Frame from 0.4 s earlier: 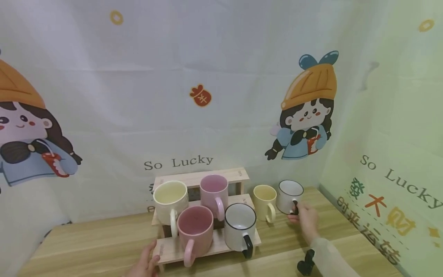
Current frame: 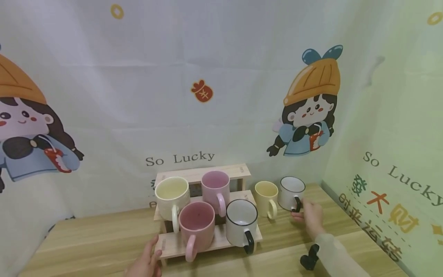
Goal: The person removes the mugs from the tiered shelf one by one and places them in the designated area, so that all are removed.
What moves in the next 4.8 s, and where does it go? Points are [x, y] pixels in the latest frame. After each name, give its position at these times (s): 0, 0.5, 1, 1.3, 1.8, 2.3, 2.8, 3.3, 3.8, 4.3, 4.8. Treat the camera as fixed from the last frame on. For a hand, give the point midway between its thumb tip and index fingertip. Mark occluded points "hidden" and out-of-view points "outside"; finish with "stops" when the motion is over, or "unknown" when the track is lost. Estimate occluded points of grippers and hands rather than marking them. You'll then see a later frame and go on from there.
right hand: [291, 197] [297, 191] [285, 181] [280, 177] [270, 177] [258, 180] [247, 183] [238, 186] [226, 191] [217, 197] [214, 198]

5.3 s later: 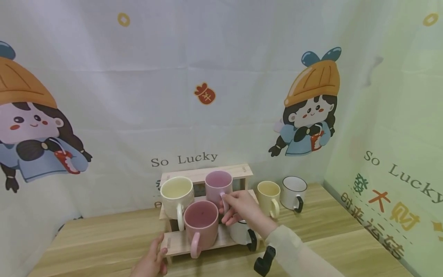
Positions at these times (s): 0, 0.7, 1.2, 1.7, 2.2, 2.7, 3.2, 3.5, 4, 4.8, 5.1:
light lilac-pink mug: [219, 188] [218, 188] [217, 184] [221, 179] [232, 173] [250, 170] [268, 172] [277, 176] [289, 186] [294, 194] [295, 196]
right hand: [216, 196] [216, 194] [217, 191] [221, 184] [231, 179] [249, 177] [264, 180] [273, 183] [282, 192] [287, 201] [289, 202]

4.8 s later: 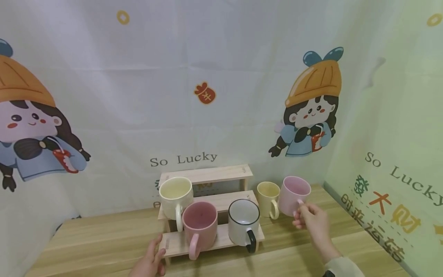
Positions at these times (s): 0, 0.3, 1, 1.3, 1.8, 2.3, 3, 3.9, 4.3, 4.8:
light lilac-pink mug: [294, 195] [293, 197] [291, 205] [291, 207] [291, 211] stops
right hand: [287, 202] [289, 204] [288, 213] [287, 215] [286, 216] [285, 220] [290, 219] [293, 208] [286, 207] [281, 204]

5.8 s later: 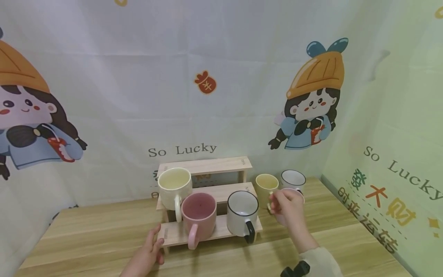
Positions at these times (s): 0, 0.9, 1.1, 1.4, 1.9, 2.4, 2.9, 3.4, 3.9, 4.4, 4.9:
right hand: [263, 191] [255, 189] [252, 188] [249, 188] [240, 186] [232, 186] [225, 186] [220, 185] [212, 186] [206, 186] [200, 185]

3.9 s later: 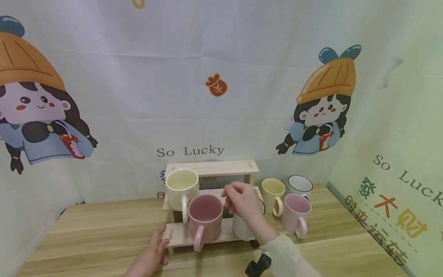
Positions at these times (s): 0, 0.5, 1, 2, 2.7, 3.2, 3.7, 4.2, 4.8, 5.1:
right hand: [219, 188] [213, 188] [208, 187] [188, 196] [183, 202] [180, 205] [175, 206] [169, 211] stops

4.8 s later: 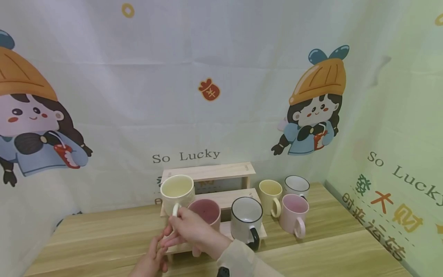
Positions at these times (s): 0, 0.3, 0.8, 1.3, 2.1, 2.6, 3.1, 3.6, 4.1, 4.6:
large cream textured mug: [178, 195] [176, 196] [169, 200] [160, 199] [174, 188] [192, 180] [207, 177] [228, 177] [249, 176] [267, 175]
right hand: [167, 215] [168, 215] [167, 214] [165, 212] [184, 199] [201, 194] [216, 192] [236, 190] [257, 189] [273, 189]

